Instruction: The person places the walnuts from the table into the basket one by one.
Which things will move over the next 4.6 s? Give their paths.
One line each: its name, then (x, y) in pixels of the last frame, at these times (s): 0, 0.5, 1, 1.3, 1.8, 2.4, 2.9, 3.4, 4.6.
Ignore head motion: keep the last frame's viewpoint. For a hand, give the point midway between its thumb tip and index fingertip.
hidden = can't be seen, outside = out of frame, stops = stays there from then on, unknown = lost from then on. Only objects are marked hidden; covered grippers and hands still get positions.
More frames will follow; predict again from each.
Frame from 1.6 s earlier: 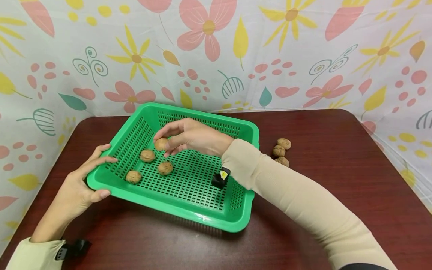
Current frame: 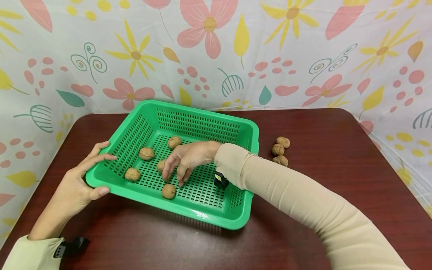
tan walnut: (283, 142) (283, 142) (283, 142) (283, 142) (283, 142) (284, 141) (285, 139) (278, 118) (168, 102)
right hand: (177, 178) (177, 157) (253, 126) (281, 126) (293, 138) (290, 142) (290, 136) (284, 116) (173, 99)

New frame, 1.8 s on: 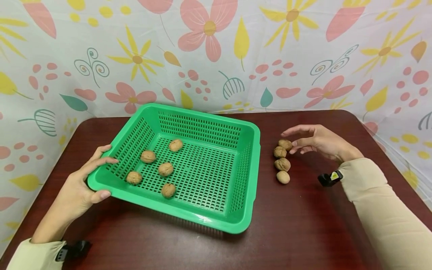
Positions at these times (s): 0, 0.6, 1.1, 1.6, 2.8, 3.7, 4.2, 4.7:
tan walnut: (286, 144) (285, 143) (286, 141) (279, 120) (168, 105) (157, 131) (159, 137) (153, 145)
right hand: (295, 140) (292, 144) (292, 138) (285, 118) (174, 101) (162, 129) (164, 134) (165, 131)

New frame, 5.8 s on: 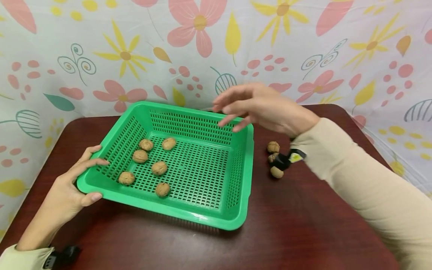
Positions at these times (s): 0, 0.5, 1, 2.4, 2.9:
round brown walnut: (273, 147) (273, 147) (273, 147) (273, 122) (237, 106)
right hand: (226, 107) (285, 132) (285, 140) (280, 121) (244, 104)

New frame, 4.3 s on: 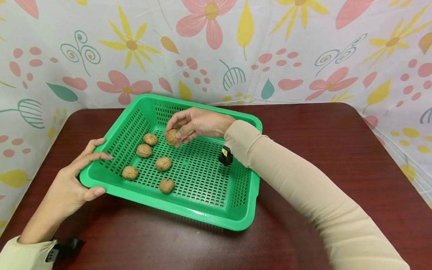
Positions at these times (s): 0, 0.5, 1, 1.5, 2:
round brown walnut: (173, 137) (180, 149) (180, 151) stops
right hand: (179, 134) (184, 147) (184, 148) (183, 139) (211, 121)

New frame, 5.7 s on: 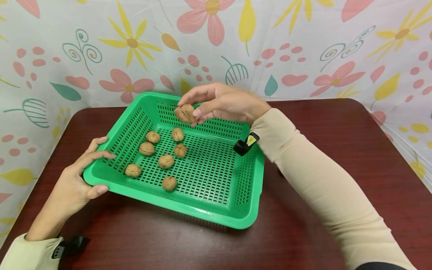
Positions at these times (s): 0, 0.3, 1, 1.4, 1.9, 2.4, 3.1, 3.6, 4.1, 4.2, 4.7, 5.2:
large ridged walnut: (186, 114) (175, 124) (181, 161) (187, 168) (188, 170) stops
small pale walnut: hidden hidden hidden hidden hidden hidden (286, 169) (286, 169) (286, 168) (286, 168) (286, 168) (287, 156)
right hand: (193, 110) (182, 120) (185, 159) (190, 166) (190, 169) (188, 149) (283, 149) (298, 158) (295, 164) (293, 164) (291, 167) (295, 154)

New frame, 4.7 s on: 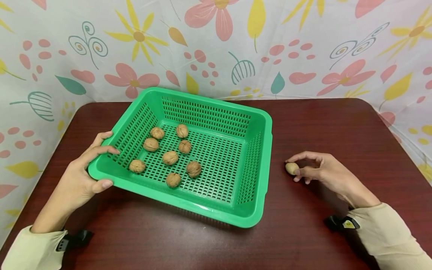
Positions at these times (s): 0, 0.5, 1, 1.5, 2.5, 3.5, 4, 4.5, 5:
small pale walnut: (292, 168) (295, 155) (284, 132) (231, 105) (188, 112) (198, 133) (196, 141) stops
left hand: (127, 168) (128, 168) (127, 168) (127, 169) (127, 169) (127, 169) (127, 169) (128, 164) (118, 166)
right hand: (298, 167) (302, 154) (291, 129) (238, 102) (192, 109) (202, 131) (202, 126) (239, 113) (304, 133)

